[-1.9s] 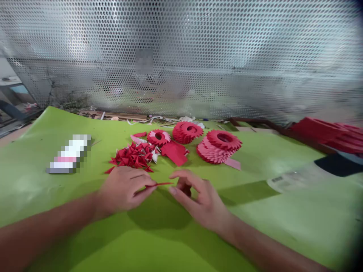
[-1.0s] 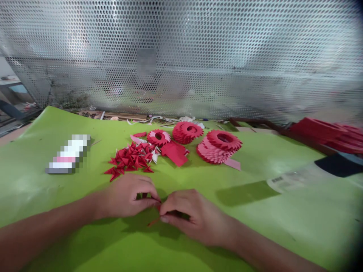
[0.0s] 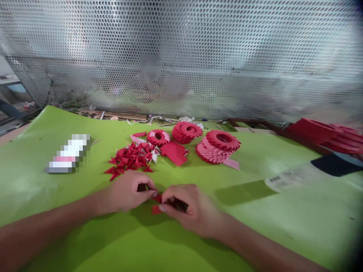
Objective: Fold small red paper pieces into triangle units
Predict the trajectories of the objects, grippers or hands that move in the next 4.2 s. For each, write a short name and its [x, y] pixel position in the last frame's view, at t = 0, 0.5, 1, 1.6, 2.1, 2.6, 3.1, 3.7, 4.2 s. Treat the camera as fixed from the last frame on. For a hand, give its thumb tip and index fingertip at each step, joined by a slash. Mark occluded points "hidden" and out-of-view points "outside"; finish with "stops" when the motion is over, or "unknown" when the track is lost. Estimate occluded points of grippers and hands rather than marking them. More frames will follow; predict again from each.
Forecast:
small red paper piece: [157, 205] [159, 196] [160, 194] [160, 193] [159, 190] [158, 188] [160, 189] [159, 185] [158, 184]
left hand: [157, 193]/[153, 198] [156, 189]/[153, 195] [157, 194]/[157, 197] [157, 191]/[154, 193] [152, 185]/[155, 189] [155, 185]/[156, 184] [153, 187]/[154, 189] [155, 184]/[152, 187] [155, 182]/[148, 186]
right hand: [160, 205]/[162, 208] [163, 194]/[165, 201] [163, 192]/[164, 198] [163, 191]/[164, 198] [163, 192]/[159, 187] [162, 186]/[162, 191] [160, 186]/[157, 189] [164, 182]/[158, 184] [162, 183]/[159, 185]

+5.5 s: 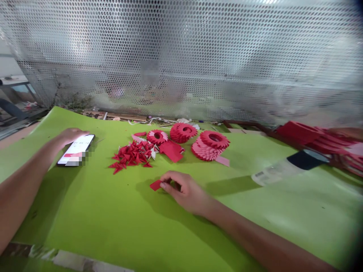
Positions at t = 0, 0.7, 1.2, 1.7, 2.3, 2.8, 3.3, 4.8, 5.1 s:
right hand: [160, 183]/[159, 186] [160, 184]/[159, 187] [160, 184]/[159, 187] [160, 184]/[159, 187] [163, 179]/[159, 183] [164, 185]/[156, 181] [163, 186]/[159, 187] [163, 183]/[166, 185] [163, 182]/[167, 184]

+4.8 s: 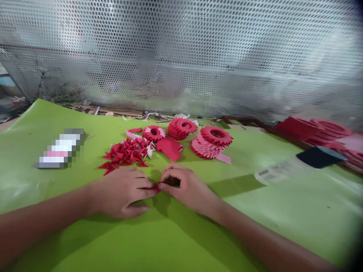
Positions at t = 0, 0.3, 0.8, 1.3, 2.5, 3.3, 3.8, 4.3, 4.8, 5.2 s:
small red paper piece: [157, 188] [157, 188] [157, 187] [154, 175] [157, 186] [154, 193] [155, 194] [154, 196] [152, 186] [155, 183]
left hand: [149, 208]/[155, 196] [149, 209]/[155, 196] [148, 205]/[153, 196] [145, 183]/[147, 182] [160, 196]/[147, 199] [158, 193]/[147, 196] [154, 183]/[144, 196] [154, 184]/[145, 197] [146, 176]/[139, 192] [150, 175]/[143, 193]
right hand: [160, 184]/[163, 186] [160, 183]/[163, 186] [162, 181]/[156, 177] [160, 186]/[164, 185] [158, 186]/[155, 176] [164, 189]/[150, 191] [166, 190]/[151, 189] [155, 187]/[157, 199] [161, 181]/[161, 191] [161, 182]/[160, 188]

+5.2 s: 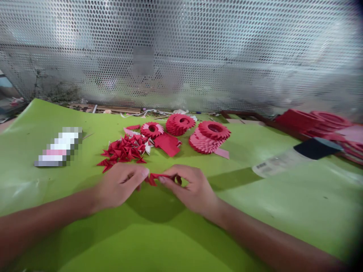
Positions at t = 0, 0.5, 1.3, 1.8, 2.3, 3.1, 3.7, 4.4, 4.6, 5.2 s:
small red paper piece: [153, 178] [154, 177] [150, 183] [149, 183] [149, 181] [155, 179] [159, 184] [154, 183] [154, 184] [153, 187]
left hand: [148, 171]/[142, 188] [150, 175]/[149, 181] [147, 183]/[148, 181] [149, 182]/[148, 181] [149, 182]/[147, 181] [152, 180]/[149, 191] [153, 182]/[142, 193] [152, 179]/[142, 192] [154, 184]/[142, 193] [154, 190]/[141, 197]
right hand: [158, 177]/[158, 183] [159, 183]/[159, 189] [155, 197]/[152, 195] [153, 193]/[152, 194] [151, 188]/[152, 188] [149, 185]/[157, 178] [150, 191]/[160, 192] [153, 178]/[157, 196] [153, 180]/[157, 195] [152, 183]/[158, 198]

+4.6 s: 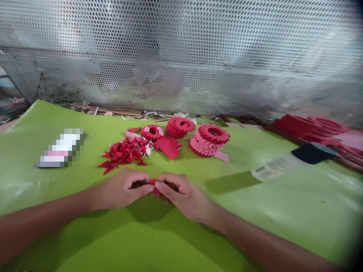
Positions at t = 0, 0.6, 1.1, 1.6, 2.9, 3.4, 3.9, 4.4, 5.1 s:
left hand: [154, 187]/[142, 195] [155, 192]/[142, 200] [154, 189]/[146, 196] [156, 191]/[143, 197] [148, 183]/[143, 191] [150, 185]/[141, 195] [148, 180]/[137, 193] stops
right hand: [154, 183]/[157, 197] [153, 186]/[159, 201] [154, 183]/[159, 197] [153, 183]/[162, 197] [160, 177]/[160, 196] [153, 182]/[157, 198] [159, 175]/[160, 195] [158, 177]/[158, 197] [155, 179]/[159, 197]

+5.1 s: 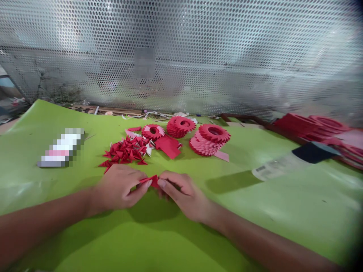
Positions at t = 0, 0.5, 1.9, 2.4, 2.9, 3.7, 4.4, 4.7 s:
small red paper piece: [153, 181] [154, 184] [156, 187] [153, 186] [153, 187] [154, 183] [154, 191] [154, 190]
left hand: [149, 180]/[141, 190] [150, 184]/[149, 186] [153, 183]/[148, 188] [152, 180]/[146, 188] [152, 181]/[144, 190] [153, 182]/[140, 190] [154, 194]/[142, 198] [154, 192]/[141, 196]
right hand: [156, 179]/[160, 196] [153, 183]/[160, 196] [160, 179]/[162, 190] [155, 187]/[157, 194] stops

